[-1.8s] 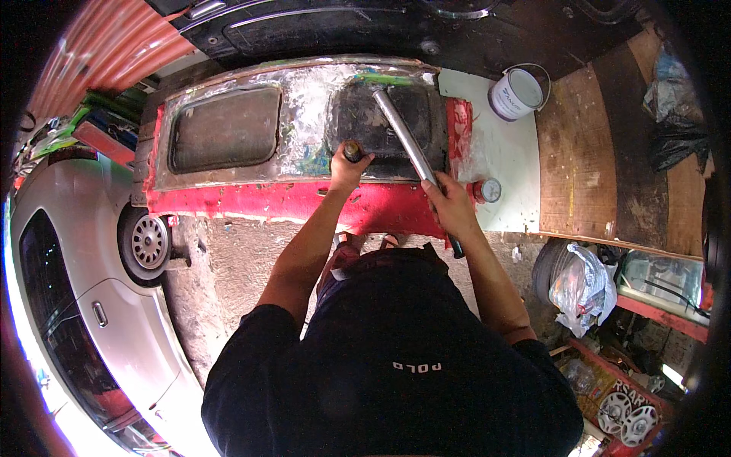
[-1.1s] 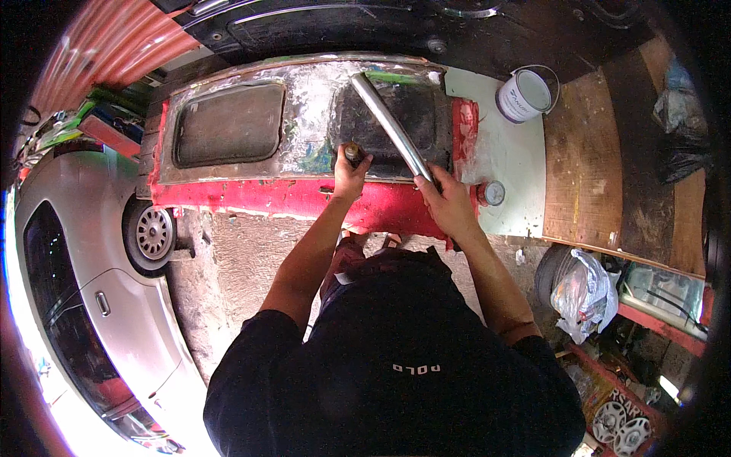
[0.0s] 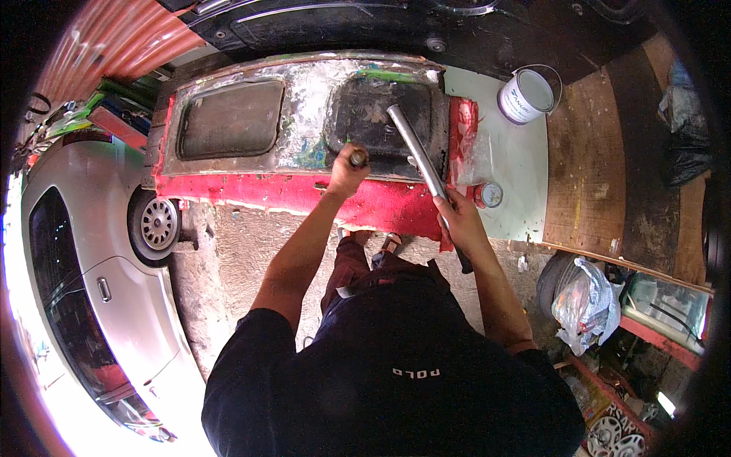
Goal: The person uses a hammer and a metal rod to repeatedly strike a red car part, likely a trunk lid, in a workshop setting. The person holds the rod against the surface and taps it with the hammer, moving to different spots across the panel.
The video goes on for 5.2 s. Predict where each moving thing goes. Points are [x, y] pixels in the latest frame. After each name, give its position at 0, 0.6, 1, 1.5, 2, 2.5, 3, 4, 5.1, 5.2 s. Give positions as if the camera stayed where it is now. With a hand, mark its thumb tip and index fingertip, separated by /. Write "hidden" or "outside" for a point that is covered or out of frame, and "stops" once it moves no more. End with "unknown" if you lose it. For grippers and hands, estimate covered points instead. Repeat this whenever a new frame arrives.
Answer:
steel pipe hammer with dark grip: [433, 183] [445, 192] [439, 206] [442, 209] [421, 221] [445, 228] [431, 223] [432, 224] [424, 226] [435, 226]
short metal chisel rod: [358, 159] [389, 196] [388, 182] [389, 183] [388, 178] [392, 181] [390, 187] [397, 184] [389, 180] [390, 179]
left hand: [368, 167]/[364, 154] [389, 201]/[396, 186] [393, 185]/[391, 173] [390, 189]/[390, 173] [394, 185]/[390, 171] [393, 185]/[391, 169] [390, 195]/[392, 176] [396, 193]/[400, 174] [392, 190]/[393, 171] [392, 188]/[392, 169]
right hand: [436, 199]/[433, 201] [449, 210]/[447, 208] [444, 227]/[448, 218] [438, 235]/[442, 225] [427, 243]/[431, 234] [431, 249]/[434, 246] [431, 250]/[435, 239] [425, 246]/[427, 244] [415, 249]/[417, 243] [415, 246]/[417, 241]

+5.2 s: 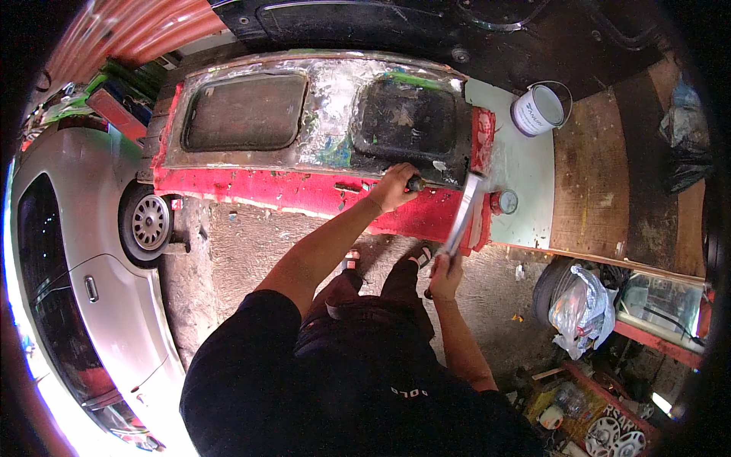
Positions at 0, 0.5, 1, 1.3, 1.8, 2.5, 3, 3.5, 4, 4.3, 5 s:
steel pipe hammer with dark grip: [457, 231] [461, 230] [453, 225] [455, 225] [451, 230] [450, 225] [443, 235] [432, 234] [438, 242] [434, 238] [443, 246]
short metal chisel rod: [413, 183] [413, 182] [416, 184] [418, 191] [417, 184] [405, 201] stops
left hand: [415, 191]/[416, 173] [418, 192]/[419, 173] [417, 194]/[419, 175] [416, 198]/[420, 180] [419, 192]/[420, 174] [405, 207]/[410, 195] [403, 203]/[408, 189] stops
right hand: [437, 249]/[438, 245] [442, 250]/[440, 246] [447, 247]/[443, 247] [447, 246]/[444, 244] [437, 244]/[437, 242] [443, 245]/[439, 245] [432, 258]/[435, 251] [427, 259]/[432, 250] [427, 261]/[431, 253] [428, 266]/[431, 257] [430, 267]/[431, 260]

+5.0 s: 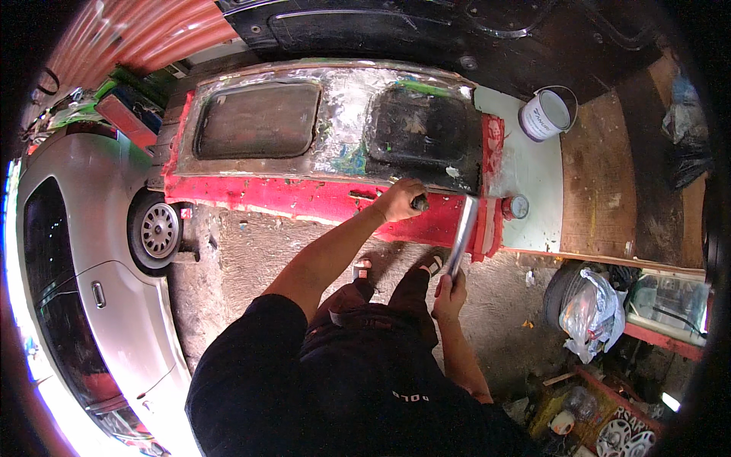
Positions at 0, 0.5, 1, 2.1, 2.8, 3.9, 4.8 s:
steel pipe hammer with dark grip: [457, 251] [451, 239] [449, 241] [444, 246] [454, 241] [453, 228] [468, 223]
short metal chisel rod: [419, 202] [419, 202] [417, 198] [410, 196] [415, 206] [422, 178] [422, 185]
left hand: [422, 209]/[423, 196] [423, 209]/[423, 198] [421, 204]/[421, 194] [414, 203]/[416, 189] [419, 212]/[421, 201] [422, 186]/[422, 168] [418, 193]/[423, 176]
right hand: [444, 272]/[445, 265] [445, 268]/[448, 261] [444, 270]/[448, 263] [439, 270]/[439, 265] [448, 265]/[447, 263] [449, 246]/[448, 245] [465, 240]/[459, 245]

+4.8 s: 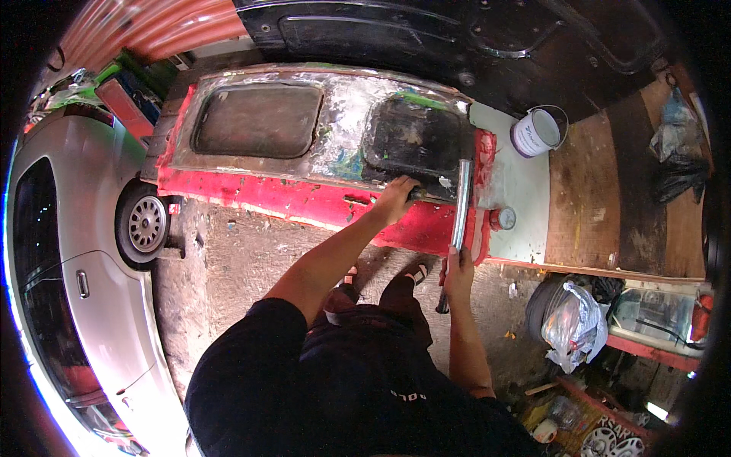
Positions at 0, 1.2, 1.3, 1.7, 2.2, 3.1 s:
steel pipe hammer with dark grip: [458, 231] [434, 250] [432, 250] [415, 248] [408, 252] [398, 279]
short metal chisel rod: [415, 193] [394, 209] [391, 207] [388, 205] [383, 214] [379, 214]
left hand: [410, 201]/[416, 185] [397, 215]/[400, 203] [395, 213]/[398, 202] [392, 211]/[395, 201] [385, 220]/[387, 212] [386, 221]/[386, 208]
right hand: [455, 247]/[449, 252] [432, 268]/[429, 269] [429, 269]/[430, 267] [426, 269]/[437, 254] [422, 277]/[432, 258] [416, 292]/[423, 273]

